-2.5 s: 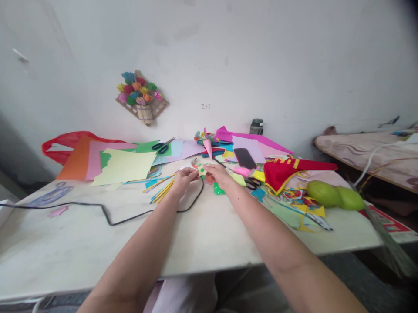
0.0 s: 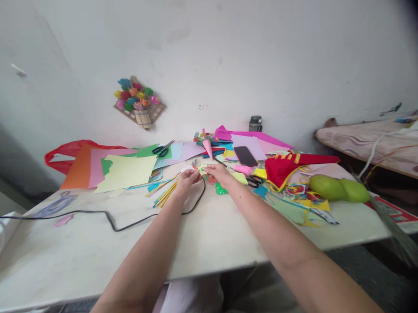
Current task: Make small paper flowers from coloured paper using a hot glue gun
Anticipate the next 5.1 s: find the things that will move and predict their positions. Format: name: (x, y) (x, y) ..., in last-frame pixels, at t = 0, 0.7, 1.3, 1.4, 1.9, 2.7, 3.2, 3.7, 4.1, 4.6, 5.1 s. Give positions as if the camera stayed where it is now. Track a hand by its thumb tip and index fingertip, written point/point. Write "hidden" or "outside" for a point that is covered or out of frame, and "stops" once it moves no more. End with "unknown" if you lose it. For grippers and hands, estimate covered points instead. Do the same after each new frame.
pale yellow paper flower with green centre: (202, 170) (203, 169) (205, 171) (205, 170) (203, 169) (214, 162) (216, 158) (214, 160) (213, 161) (214, 166) (217, 166)
right hand: (203, 168)/(204, 171) (202, 170)/(203, 171) (202, 168)/(205, 172) (203, 166)/(205, 171) (205, 167)/(207, 169) (217, 161)/(217, 161) (219, 160)/(218, 160) unknown

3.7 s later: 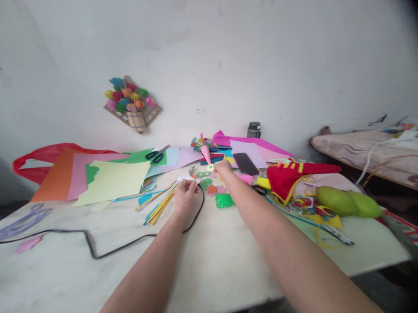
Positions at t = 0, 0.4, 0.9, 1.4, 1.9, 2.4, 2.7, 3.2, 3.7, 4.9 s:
pale yellow paper flower with green centre: (214, 168) (212, 169) (213, 174) (218, 176) (218, 176) hidden hidden hidden hidden hidden
small clear bag of green beads: (225, 200) (225, 200) (225, 200) (225, 200) (228, 201) (219, 187) (211, 181) (209, 181) stops
left hand: (196, 180)/(196, 185) (198, 181)/(197, 186) (197, 181)/(195, 186) (205, 185)/(204, 191) (228, 209)/(227, 193) (222, 195)/(218, 182) (213, 189)/(206, 174) (211, 188)/(206, 175) stops

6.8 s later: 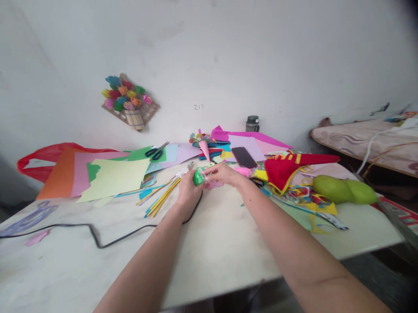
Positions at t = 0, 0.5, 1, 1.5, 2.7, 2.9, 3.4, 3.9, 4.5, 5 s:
small clear bag of green beads: (199, 177) (198, 177) (198, 177) (198, 177) (198, 176) (198, 176) (207, 182) (207, 180) (202, 177) (202, 177)
left hand: (204, 181)/(200, 173) (203, 181)/(199, 175) (201, 181)/(198, 175) (201, 181)/(199, 174) (202, 181)/(198, 175) (203, 181)/(198, 173) (212, 187)/(210, 178) (212, 185)/(208, 175) (208, 181)/(200, 171) (208, 181)/(201, 171)
right hand: (206, 180)/(201, 175) (204, 177)/(202, 177) (204, 178)/(202, 178) (206, 178)/(201, 177) (208, 176)/(207, 176) (212, 166)/(211, 167) (212, 164)/(212, 161) (216, 158)/(215, 164) (211, 171)/(210, 166) (211, 169)/(213, 171)

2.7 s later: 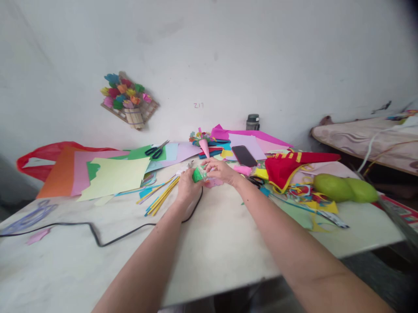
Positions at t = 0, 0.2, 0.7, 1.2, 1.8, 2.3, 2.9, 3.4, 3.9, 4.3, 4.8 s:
small clear bag of green beads: (198, 175) (198, 175) (207, 180) (207, 179) (202, 176) (202, 176) (217, 184) (223, 193) stops
left hand: (202, 180)/(198, 173) (204, 180)/(198, 172) (212, 186)/(210, 177) (213, 184)/(208, 174) (208, 180)/(200, 170) (208, 180)/(201, 170) (225, 191)/(219, 179) (223, 181)/(220, 180) (201, 167)/(211, 171) (194, 166)/(207, 171) (191, 166)/(199, 171)
right hand: (208, 175)/(208, 175) (212, 165)/(211, 166) (213, 163)/(213, 160) (216, 156)/(216, 162) (211, 169)/(210, 165) (211, 168)/(213, 170) (216, 157)/(218, 163) (216, 156)/(215, 163) (203, 165)/(201, 169) (201, 170)/(197, 170) (207, 166)/(210, 166)

